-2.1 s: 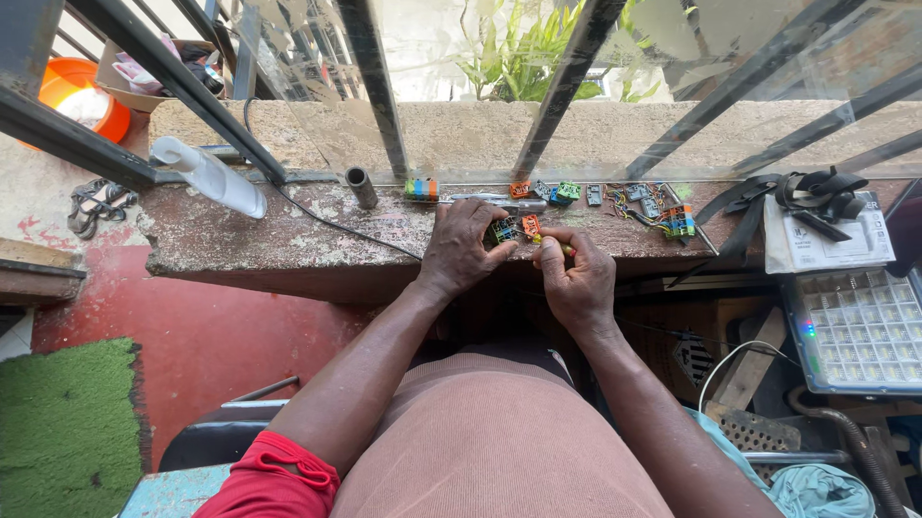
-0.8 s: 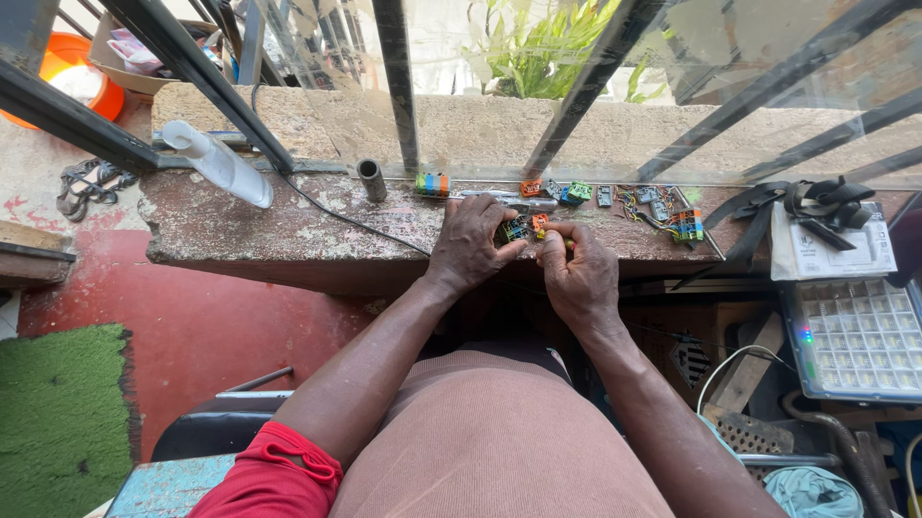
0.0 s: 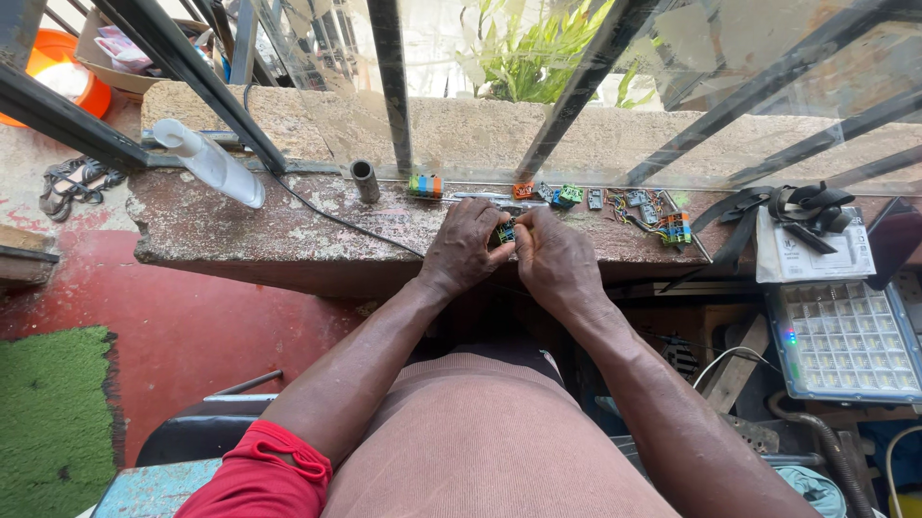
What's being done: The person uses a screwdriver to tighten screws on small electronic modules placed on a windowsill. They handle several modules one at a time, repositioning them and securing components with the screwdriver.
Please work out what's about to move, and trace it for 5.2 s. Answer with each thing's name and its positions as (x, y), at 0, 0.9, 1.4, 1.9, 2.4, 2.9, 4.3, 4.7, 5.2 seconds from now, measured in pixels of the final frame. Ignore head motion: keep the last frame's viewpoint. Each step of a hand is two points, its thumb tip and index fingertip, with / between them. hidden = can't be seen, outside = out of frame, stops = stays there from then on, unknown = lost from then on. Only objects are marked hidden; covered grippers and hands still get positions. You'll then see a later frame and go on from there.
right hand: (513, 228)/(521, 227) (541, 248)/(541, 240) (539, 250)/(539, 242) (513, 251)/(520, 245) (532, 241)/(536, 242) (498, 264)/(501, 258) (510, 255)/(514, 233) (522, 249)/(525, 232) (518, 237)/(519, 221)

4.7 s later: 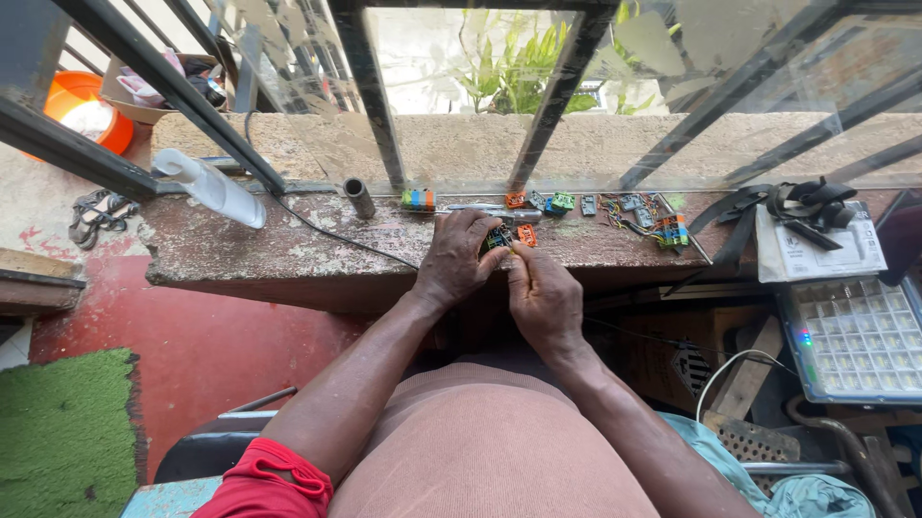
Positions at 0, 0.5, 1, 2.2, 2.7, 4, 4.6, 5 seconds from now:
right hand: (513, 257)/(516, 241) (509, 246)/(509, 230) (485, 269)/(491, 245) (535, 254)/(532, 238) (525, 253)/(520, 239) (499, 233)/(505, 231) (507, 240)/(508, 235) (532, 227)/(521, 226)

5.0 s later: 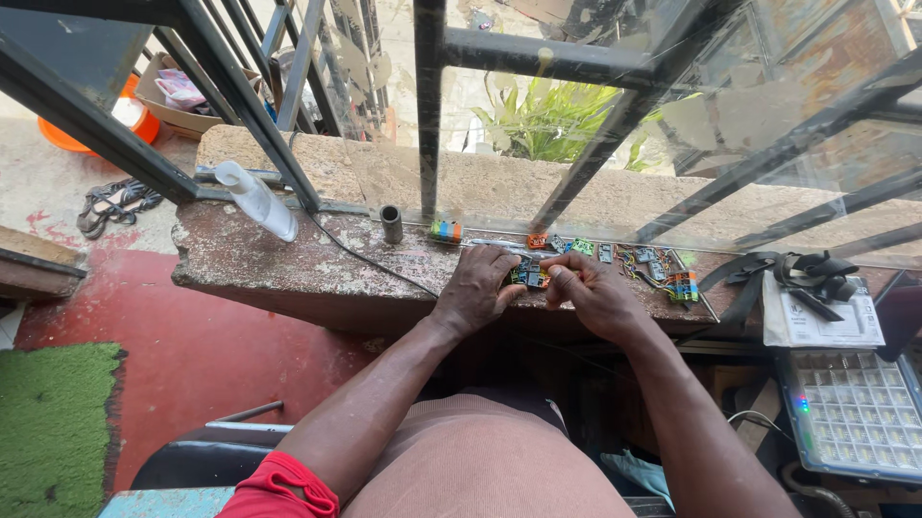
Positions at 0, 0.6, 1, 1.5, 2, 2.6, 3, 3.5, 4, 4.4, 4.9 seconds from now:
small yellow screwdriver: hidden (539, 290) (551, 300) hidden hidden hidden hidden hidden (547, 303) (549, 303) (519, 291)
right hand: (554, 269)/(542, 267) (542, 293)/(537, 281) (538, 294)/(538, 282) (536, 293)/(537, 281) (545, 290)/(542, 280) (547, 280)/(543, 275) (525, 285)/(529, 270) (527, 296)/(529, 276) (534, 288)/(536, 273) (533, 287)/(532, 270) (511, 294)/(523, 268)

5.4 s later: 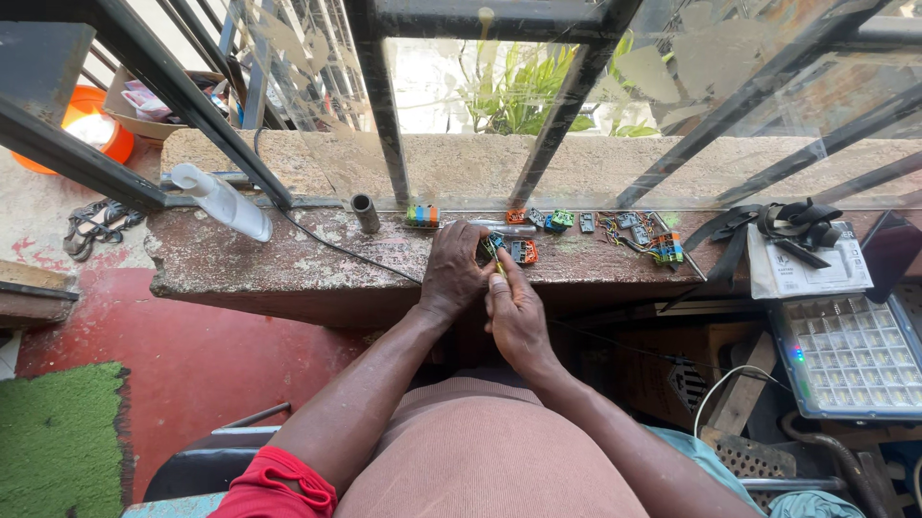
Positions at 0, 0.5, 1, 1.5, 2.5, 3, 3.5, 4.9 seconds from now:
small yellow screwdriver: (498, 265) (498, 265) (497, 265) (555, 258) (537, 255) (562, 254) (567, 243) (386, 215)
clear-handled screwdriver: (494, 227) (494, 227) (494, 227) (494, 227) (494, 227) (494, 227) (494, 227) (305, 220)
blue terminal module: (494, 242) (499, 246) (490, 214) stops
left hand: (500, 260)/(486, 235) (508, 265)/(494, 236) (503, 258)/(485, 240) (498, 263)/(484, 233) (476, 258)/(467, 236) (486, 228)/(484, 234) (482, 227)/(490, 219) (314, 232)/(305, 222)
right hand: (495, 281)/(504, 252) (515, 267)/(507, 251) (490, 272)/(500, 243) (545, 265)/(551, 237) (516, 259)/(527, 237) (542, 247)/(549, 235) (554, 243)/(557, 239) (385, 231)/(387, 211)

